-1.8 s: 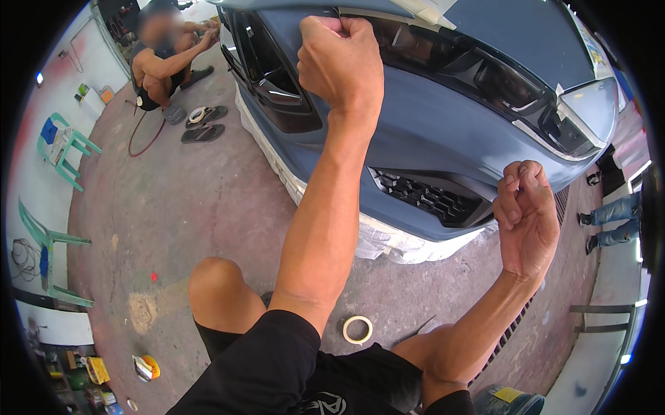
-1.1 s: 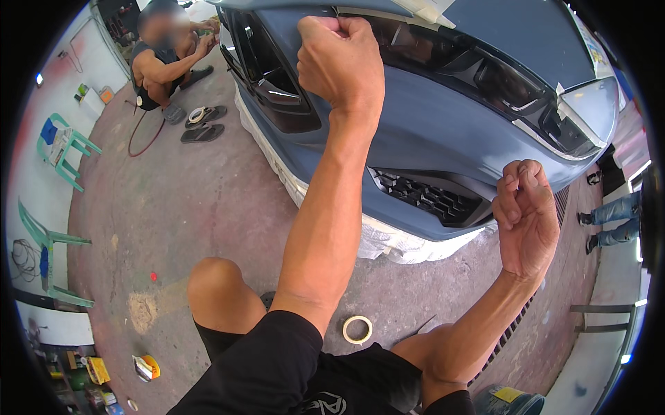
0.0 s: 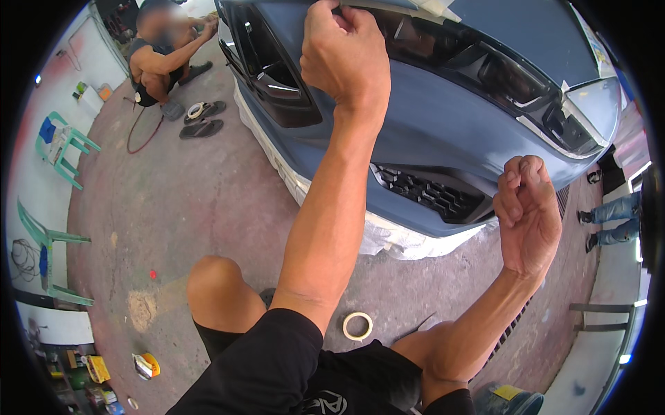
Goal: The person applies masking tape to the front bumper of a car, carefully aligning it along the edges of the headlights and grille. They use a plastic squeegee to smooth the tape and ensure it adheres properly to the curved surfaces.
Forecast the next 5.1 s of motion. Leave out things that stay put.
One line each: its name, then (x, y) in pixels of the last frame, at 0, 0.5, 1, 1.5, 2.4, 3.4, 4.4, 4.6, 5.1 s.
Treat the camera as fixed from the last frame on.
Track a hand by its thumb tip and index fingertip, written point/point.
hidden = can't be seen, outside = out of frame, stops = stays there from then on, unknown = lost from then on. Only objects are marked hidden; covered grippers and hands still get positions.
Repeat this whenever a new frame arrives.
black-handled putty knife: (421, 325) (421, 325) (421, 325) (421, 325) (421, 325) (421, 325) (426, 335) (433, 301) (350, 86)
left hand: (347, 10)/(334, 12) (355, 15)/(345, 13) (334, 40)/(343, 19) (315, 95)/(324, 79) (319, 99)/(324, 84) (288, 106)/(292, 93) (414, 345)/(412, 333) (433, 317)/(428, 300) (386, 114)/(358, 83)
right hand: (539, 166)/(523, 172) (534, 164)/(518, 170) (464, 136)/(463, 137) (385, 40)/(398, 32) (381, 38)/(401, 49) (361, 14)/(395, 45) (531, 275)/(522, 299) (544, 274)/(528, 299) (528, 267)/(518, 298)

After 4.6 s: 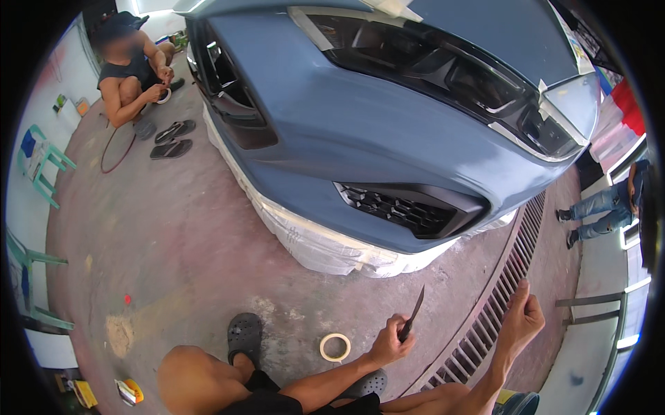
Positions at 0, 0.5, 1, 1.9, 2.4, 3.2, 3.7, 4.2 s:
black-handled putty knife: (412, 316) (301, 100) (324, 80) (311, 75) (315, 106) (278, 69) (284, 67) (287, 94)
left hand: (412, 333)/(405, 317) (344, 128)/(316, 97) (361, 105)/(339, 76) (347, 109)/(328, 75) (336, 143)/(318, 108) (301, 97)/(286, 63) (307, 100)/(290, 67) (318, 114)/(315, 81)
right hand: (526, 282)/(511, 308) (509, 277)/(500, 309) (503, 278)/(496, 312) (497, 275)/(493, 309) (495, 275)/(488, 306) (484, 267)/(482, 302) (477, 266)/(476, 298) (478, 266)/(478, 301)

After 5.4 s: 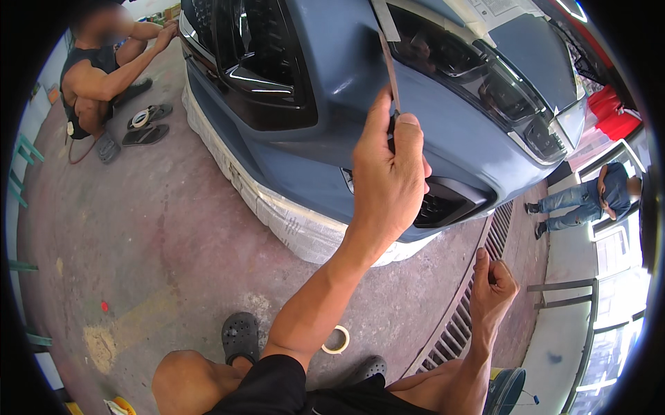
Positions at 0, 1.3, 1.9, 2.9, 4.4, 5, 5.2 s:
masking tape roll: (336, 339) (336, 339) (336, 339) (336, 339) (456, 281) (431, 288) (429, 286)
black-handled putty knife: (393, 88) (359, 47) (343, 99) (185, 266) stops
left hand: (411, 115)/(405, 91) (352, 77)/(341, 39) (347, 147)/(315, 102) (345, 365)/(349, 351) (447, 301)/(450, 262) (450, 280)/(448, 269) (448, 278)/(449, 274)
right hand: (481, 252)/(479, 278) (479, 251)/(478, 276) (474, 246)/(476, 273) (437, 269)/(442, 274) (471, 278)/(473, 271) (475, 267)/(473, 267) (479, 262)/(478, 265)

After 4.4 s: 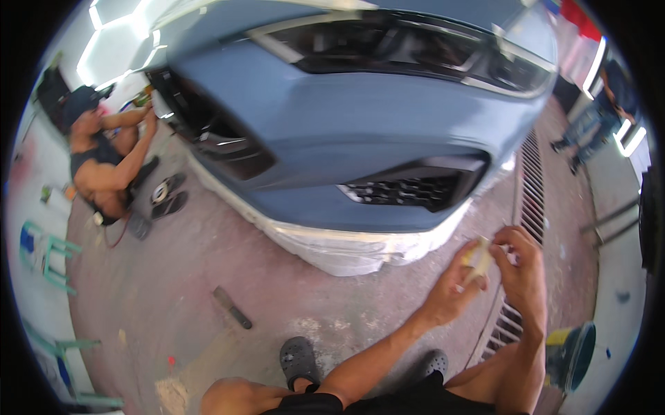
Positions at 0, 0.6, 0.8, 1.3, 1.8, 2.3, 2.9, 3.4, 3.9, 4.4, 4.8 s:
masking tape roll: (477, 261) (458, 274) (455, 273) (478, 297) (391, 343) (390, 350) stops
short masking tape strip: hidden hidden hidden (553, 215) (470, 133) (486, 154) (450, 122) (458, 84) (454, 83) stops
left hand: (479, 283)/(474, 241) (479, 259)/(477, 248) (476, 257)/(480, 252) (487, 309)/(491, 299) (407, 364)/(409, 353) (401, 249)/(399, 245) (439, 129)/(434, 113) (432, 84)/(434, 77) (423, 83)/(436, 75) (418, 92)/(429, 84) (420, 85)/(431, 79)
right hand: (496, 252)/(496, 245) (499, 238)/(498, 239) (503, 232)/(503, 235) (561, 221)/(560, 221) (488, 142)/(507, 133) (490, 161)/(499, 144) (477, 135)/(477, 120) (477, 97)/(485, 90) (476, 101)/(480, 90) (475, 115)/(475, 101) (473, 107)/(474, 96)

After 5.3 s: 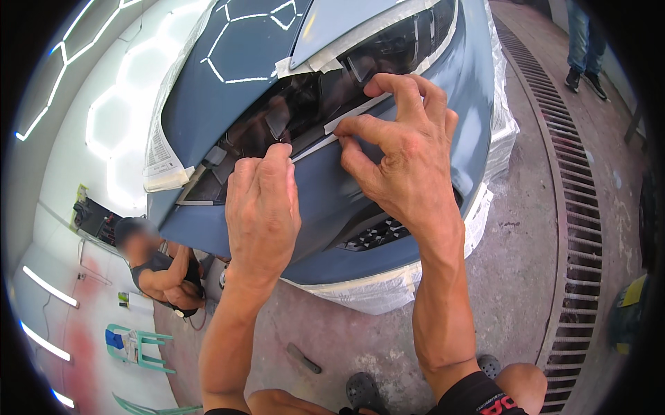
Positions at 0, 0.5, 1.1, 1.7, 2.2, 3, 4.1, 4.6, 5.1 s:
masking tape roll: (438, 372) (438, 372) (438, 372) (438, 372) (438, 372) (439, 370) (286, 331) (394, 384) (395, 391)
short masking tape strip: hidden hidden hidden hidden hidden hidden (301, 316) (288, 289) (273, 251)
left hand: (292, 169)/(288, 142) (293, 164)/(284, 147) (297, 157)/(289, 143) (285, 158)/(271, 150) (273, 309)/(263, 308) (435, 391)/(439, 383) (306, 325)/(297, 312) (414, 382)/(414, 373) (248, 265)/(273, 236)
right hand: (357, 147)/(348, 134) (352, 144)/(345, 130) (340, 134)/(340, 122) (358, 112)/(366, 108) (429, 221)/(420, 218) (373, 300)/(377, 297) (300, 309)/(296, 304) (292, 282)/(294, 273) (282, 239)/(269, 206)

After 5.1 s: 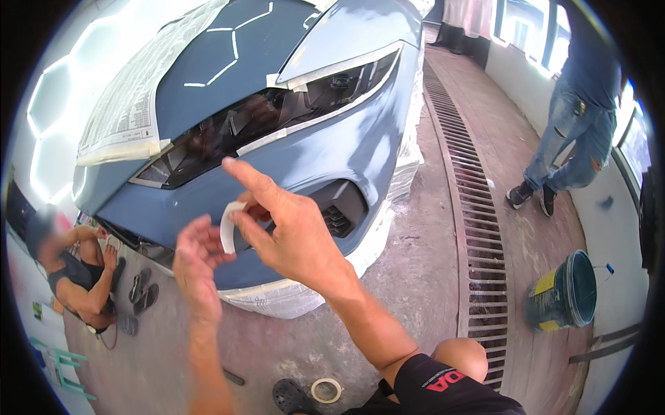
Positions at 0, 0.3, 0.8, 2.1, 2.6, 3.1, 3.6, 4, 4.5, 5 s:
short masking tape strip: (228, 223) (216, 184) (213, 163) (225, 183) (226, 181) (228, 170) (225, 165) stops
left hand: (195, 242)/(213, 223) (211, 196)/(211, 187) (200, 178)/(199, 163) (204, 202)/(200, 194) (203, 202)/(199, 193) (206, 191)/(204, 179) (203, 185)/(201, 173) (199, 184)/(199, 173) (202, 178)/(199, 167) (202, 176)/(197, 167)
right hand: (236, 214)/(231, 184) (227, 180)/(231, 170) (225, 158)/(230, 151) (259, 181)/(250, 174) (263, 184)/(256, 165) (256, 168)/(252, 162) (251, 160)/(250, 155) (250, 158)/(251, 153) (250, 158)/(250, 151) (254, 155)/(254, 144)

